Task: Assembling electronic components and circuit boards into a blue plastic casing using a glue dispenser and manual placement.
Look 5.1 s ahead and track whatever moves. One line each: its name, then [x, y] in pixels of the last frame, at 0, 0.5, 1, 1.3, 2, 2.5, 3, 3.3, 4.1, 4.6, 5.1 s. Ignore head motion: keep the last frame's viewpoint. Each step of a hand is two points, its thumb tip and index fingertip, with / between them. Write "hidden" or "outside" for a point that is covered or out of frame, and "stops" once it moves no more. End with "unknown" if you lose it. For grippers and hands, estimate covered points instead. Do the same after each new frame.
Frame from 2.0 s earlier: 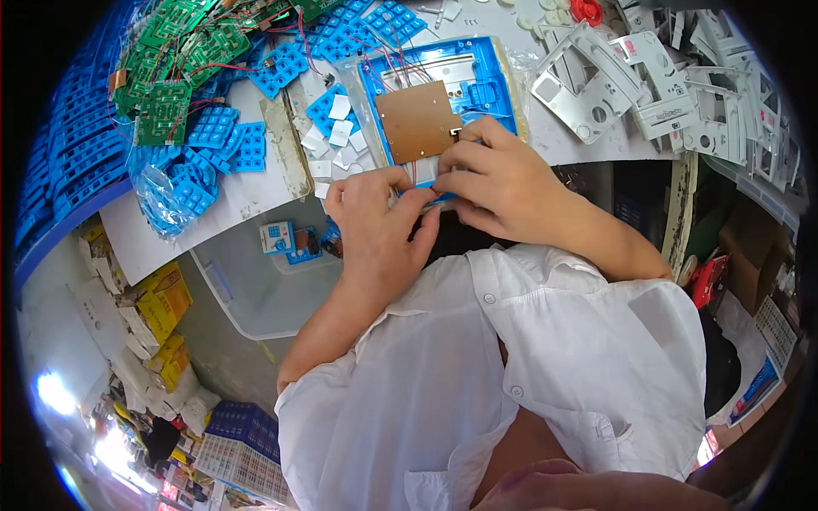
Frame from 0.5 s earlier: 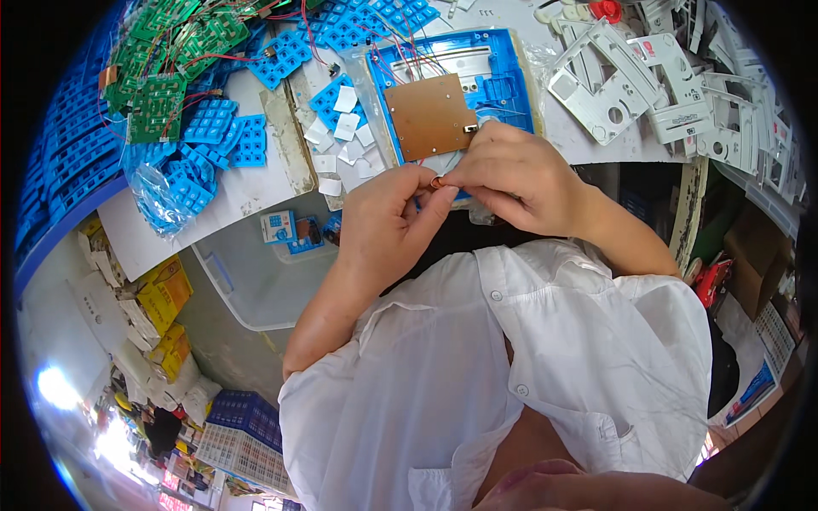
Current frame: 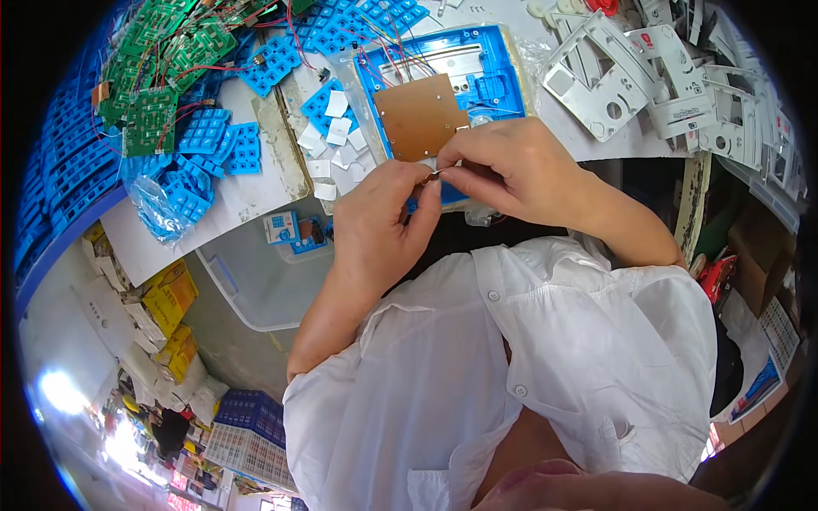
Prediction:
small brown circuit board with wires: [433, 175] [438, 170] [435, 169] [438, 164] [440, 164] [440, 164] [437, 163] [437, 163] [442, 163] [439, 164] [446, 187]
left hand: [434, 186]/[428, 181] [427, 185]/[435, 175] [429, 178]/[430, 175] [432, 179]/[432, 174] [435, 186]/[431, 174] [440, 186]/[434, 172] [436, 179]/[430, 174] [440, 177]/[433, 177] [441, 173]/[430, 163] [426, 166]/[433, 160] [442, 173]/[434, 175]
right hand: [453, 181]/[452, 167] [458, 168]/[461, 163] [455, 165]/[457, 160] [457, 160]/[458, 157] [456, 156]/[456, 154] [456, 156]/[456, 155] [457, 153]/[446, 141] [463, 175]/[451, 161] [467, 166]/[459, 155] [462, 175]/[457, 168] [473, 190]/[460, 180]

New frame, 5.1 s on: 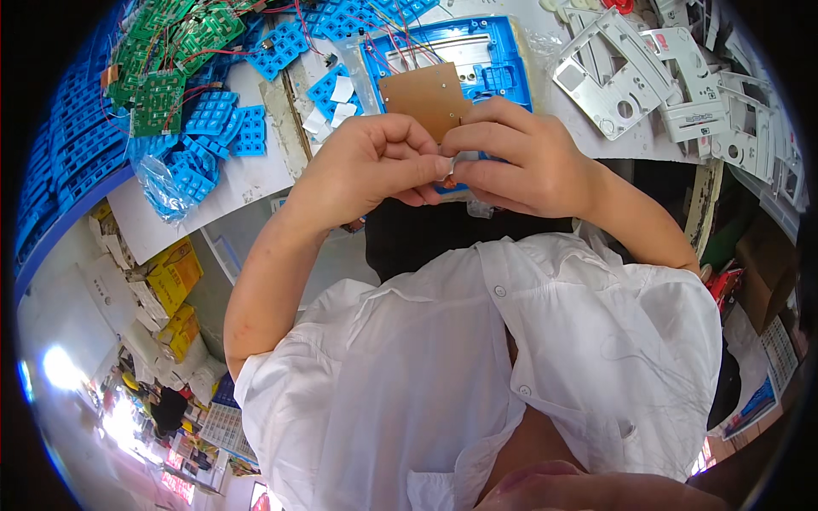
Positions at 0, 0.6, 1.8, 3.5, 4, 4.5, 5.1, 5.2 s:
small brown circuit board with wires: [449, 176] [446, 175] [431, 157] stops
left hand: [445, 162]/[437, 164] [427, 173]/[422, 168] [425, 167]/[418, 176] [424, 170]/[418, 176] [334, 190]/[317, 177] [377, 160]/[378, 169] [403, 132]/[407, 130] [397, 132]/[410, 132]
right hand: [476, 181]/[463, 170] [479, 178]/[459, 168] [476, 194]/[447, 164] [464, 196]/[445, 161] [464, 196]/[443, 163] [453, 202]/[425, 159] [469, 210]/[426, 162] [464, 209]/[429, 154]

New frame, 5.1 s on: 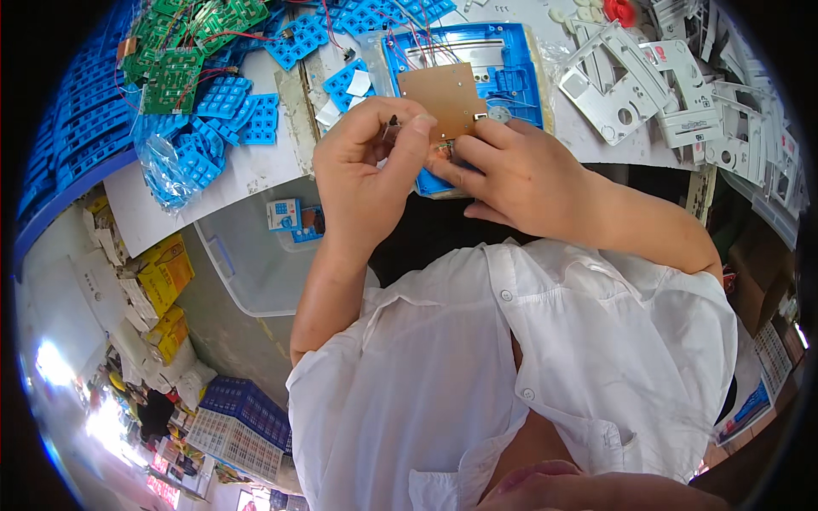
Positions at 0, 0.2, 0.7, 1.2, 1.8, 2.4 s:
small metal jack with wires: [392, 125] [392, 126] [467, 162] [517, 124] [513, 161] hidden
left hand: [422, 124]/[426, 123] [417, 123]/[429, 124] [464, 169]/[459, 157] [418, 184]/[419, 155] [484, 172]/[498, 161] [500, 186]/[507, 178]
right hand: [476, 208]/[438, 158] [471, 207]/[440, 151] [492, 188]/[480, 134] [519, 137]/[516, 122] [521, 213]/[531, 191] [565, 156]/[556, 138]

